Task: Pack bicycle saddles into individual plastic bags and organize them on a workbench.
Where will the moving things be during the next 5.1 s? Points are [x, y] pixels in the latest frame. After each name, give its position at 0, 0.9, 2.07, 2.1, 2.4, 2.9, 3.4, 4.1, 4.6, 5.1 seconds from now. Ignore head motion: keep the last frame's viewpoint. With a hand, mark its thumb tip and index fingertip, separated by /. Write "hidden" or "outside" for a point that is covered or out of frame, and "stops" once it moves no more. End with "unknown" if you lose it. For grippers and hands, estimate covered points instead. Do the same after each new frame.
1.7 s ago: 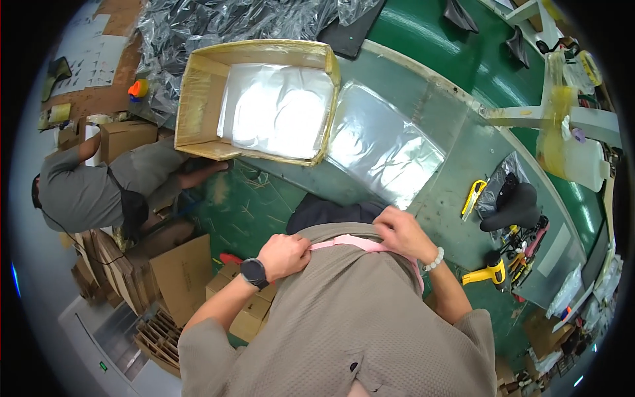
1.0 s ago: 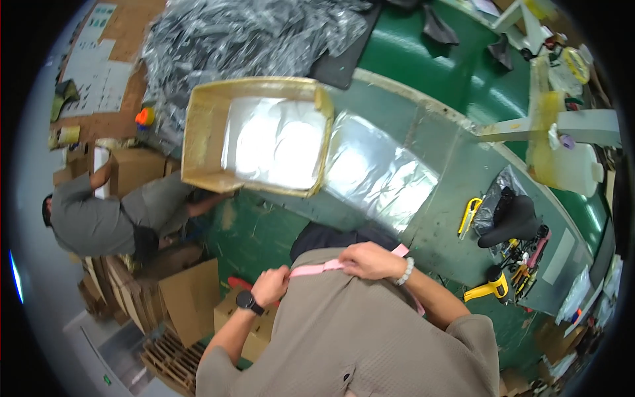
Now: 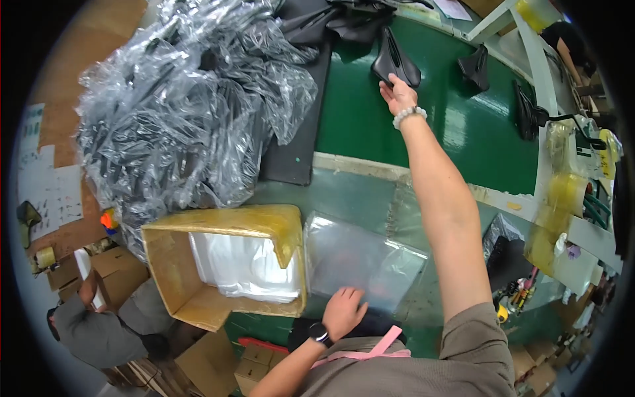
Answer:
black bicycle saddle: [395, 64] [438, 268] [384, 302] [384, 302] [413, 285] [433, 278] [387, 308] [378, 309] hidden hidden
black bicycle saddle: [474, 67] [474, 67] [474, 67] [474, 67] [474, 67] [474, 67] [474, 67] [474, 67] [474, 67] [425, 41]
clear plastic bag: [362, 263] [362, 263] [357, 264] [358, 264] [354, 272] [358, 274] [378, 293] [373, 282] hidden hidden
left hand: [365, 306]/[361, 293] [386, 285]/[384, 284] [361, 277]/[363, 277] [360, 277]/[361, 277] [359, 286]/[361, 283] [339, 276]/[341, 270] [381, 295]/[381, 294] [361, 300]/[363, 294] [237, 200]/[234, 190] [245, 225]/[247, 218]
right hand: [389, 76]/[388, 81] [439, 266]/[450, 264] [387, 304]/[397, 296] [388, 303]/[398, 296] [385, 292]/[394, 285] [405, 286]/[415, 280] [380, 303]/[385, 296] [376, 309]/[369, 303] [384, 234]/[380, 227] [422, 48]/[414, 55]

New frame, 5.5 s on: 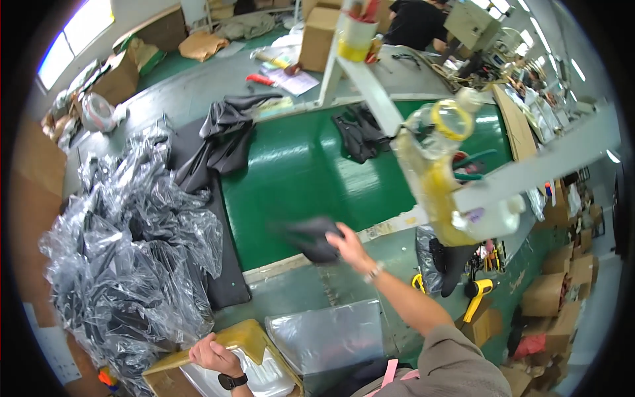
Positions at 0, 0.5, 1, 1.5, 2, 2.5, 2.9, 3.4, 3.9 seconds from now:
black bicycle saddle: [313, 238] [402, 326] [390, 316] [402, 315] [387, 318] [402, 314] [378, 346] [356, 344] [322, 377]
clear plastic bag: [327, 337] [327, 337] [327, 337] [327, 337] [325, 341] [332, 340] [330, 333] [349, 338] [325, 347]
left hand: [215, 342]/[214, 337] [355, 340]/[347, 328] [357, 338]/[347, 334] [359, 340]/[353, 339] [347, 343]/[348, 343] [329, 344]/[328, 339] [325, 330]/[330, 332] [381, 357]/[382, 350] [337, 361]/[342, 357]
right hand: [331, 233]/[330, 226] [368, 300]/[361, 288] [373, 326]/[378, 323] [382, 321]/[378, 328] [360, 336]/[365, 329] [373, 331]/[379, 325] [372, 348]/[379, 335] [370, 347]/[370, 343] [341, 361]/[337, 362]

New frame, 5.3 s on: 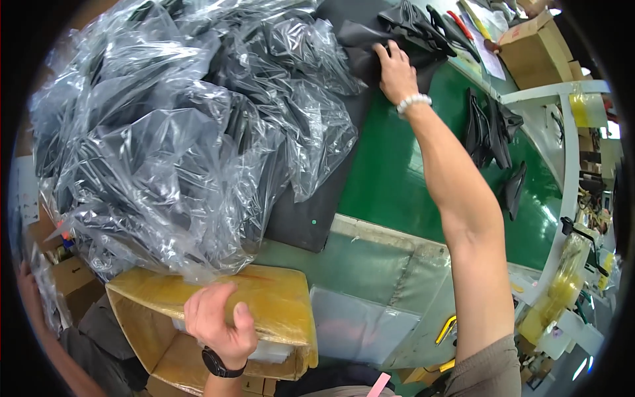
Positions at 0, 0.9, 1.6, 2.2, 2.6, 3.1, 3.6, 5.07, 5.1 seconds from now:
black bicycle saddle: [382, 58] [433, 300] [427, 305] [405, 322] [420, 302] [366, 344] [385, 315] hidden hidden
black bicycle saddle: [421, 67] [406, 293] [406, 293] [406, 293] [406, 293] [406, 293] [406, 293] [395, 262] [390, 257]
clear plastic bag: [359, 328] [359, 328] [347, 296] [337, 302] [353, 308] [347, 296] [383, 317] hidden hidden
left hand: [244, 304]/[230, 287] [377, 357]/[381, 350] [377, 334]/[374, 329] [373, 334]/[372, 334] [351, 326]/[356, 327] [342, 312]/[345, 312] [402, 390]/[404, 385] [255, 367]/[240, 358] [312, 375]/[300, 367]
right hand: [385, 70]/[377, 50] [411, 304]/[418, 291] [423, 328]/[423, 325] [394, 350]/[401, 341] [399, 332]/[408, 326] [383, 362]/[392, 349] [408, 349]/[408, 343] [427, 268]/[430, 248] [423, 271]/[426, 253]

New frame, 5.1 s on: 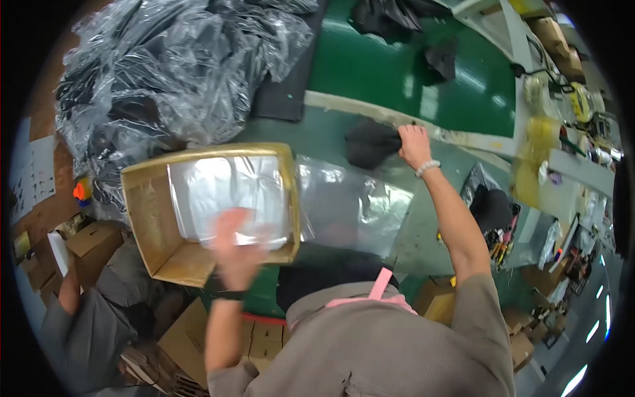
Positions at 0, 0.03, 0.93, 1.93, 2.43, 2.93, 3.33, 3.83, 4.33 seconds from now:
black bicycle saddle: [371, 144] [365, 140] [402, 195] [399, 179] [101, 243] hidden hidden hidden hidden
black bicycle saddle: [440, 60] [440, 60] [440, 60] [440, 60] [440, 60] [440, 60] [407, 58] [430, 226] [418, 213]
clear plastic bag: [352, 206] [352, 206] [350, 216] [396, 219] [115, 245] hidden hidden hidden hidden
left hand: [236, 218]/[222, 207] [294, 231]/[280, 219] [367, 228]/[369, 228] [377, 288]/[379, 278] [116, 244]/[118, 245] [214, 228]/[199, 218] [391, 241]/[386, 229] [381, 235]/[378, 233] [362, 221]/[363, 220]
right hand: [403, 147]/[400, 127] [401, 151]/[398, 133] [387, 231]/[394, 229] [392, 224]/[390, 224] [315, 268]/[311, 250] [390, 117]/[391, 118] [424, 78]/[425, 78] [430, 205]/[427, 197] [412, 222]/[420, 216]

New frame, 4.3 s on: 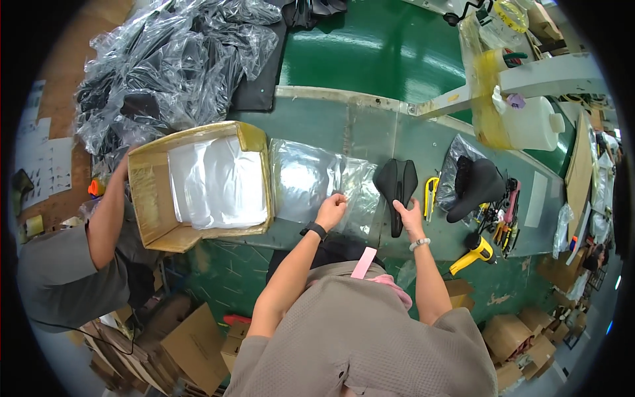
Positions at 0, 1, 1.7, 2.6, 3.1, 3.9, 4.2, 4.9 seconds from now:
black bicycle saddle: [396, 187] [386, 169] [303, 152] [124, 201] [103, 138] hidden hidden hidden
black bicycle saddle: hidden hidden hidden hidden outside [315, 36] [376, 110] [404, 186]
black bicycle saddle: hidden hidden hidden hidden [285, 7] [310, 43] [364, 134] [361, 155]
clear plastic bag: [327, 189] [356, 176] [270, 197] [128, 206] [107, 148] hidden hidden hidden
left hand: [345, 202]/[348, 202] [374, 218]/[373, 212] [331, 272]/[335, 269] [128, 216]/[136, 215] [199, 196]/[190, 187] [324, 200]/[319, 189] [358, 227]/[357, 204] [347, 212]/[346, 213]
right hand: [397, 201]/[408, 198] [395, 203]/[393, 198] [314, 176]/[306, 170] [261, 222]/[261, 212] [290, 77]/[294, 76] [322, 31]/[330, 24] [378, 144]/[385, 126] [398, 220]/[397, 212]

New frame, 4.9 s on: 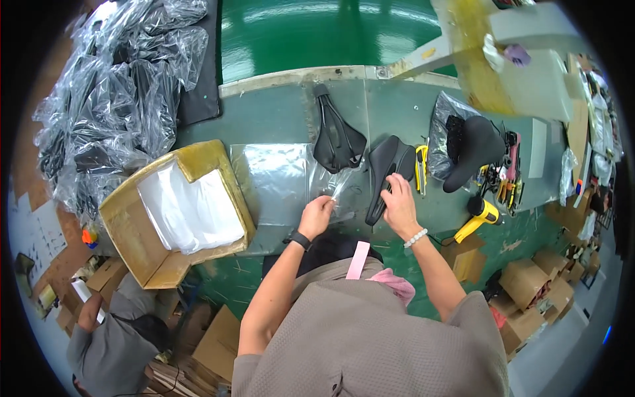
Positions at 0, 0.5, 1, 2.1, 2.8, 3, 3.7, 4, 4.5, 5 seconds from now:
black bicycle saddle: [389, 169] [396, 191] [391, 183] [307, 192] [217, 228] [160, 282] [115, 271] hidden hidden hidden
clear plastic bag: [293, 184] [300, 190] [299, 186] [315, 185] [258, 198] [200, 234] [123, 256] hidden hidden hidden
left hand: [333, 202]/[332, 202] [334, 219]/[329, 219] [317, 201]/[320, 203] [358, 232]/[357, 226] [287, 268]/[295, 263] [226, 258]/[230, 248] [115, 262]/[124, 259] [196, 240]/[180, 236] [244, 190]/[227, 188] [241, 193]/[230, 193]
right hand: [390, 202]/[387, 195] [383, 216]/[383, 204] [370, 197]/[369, 197] [367, 217]/[363, 201] [293, 209]/[290, 203] [245, 264]/[236, 245] [282, 233]/[279, 221] [347, 147]/[361, 134] [355, 157]/[367, 152] [353, 157]/[366, 152]

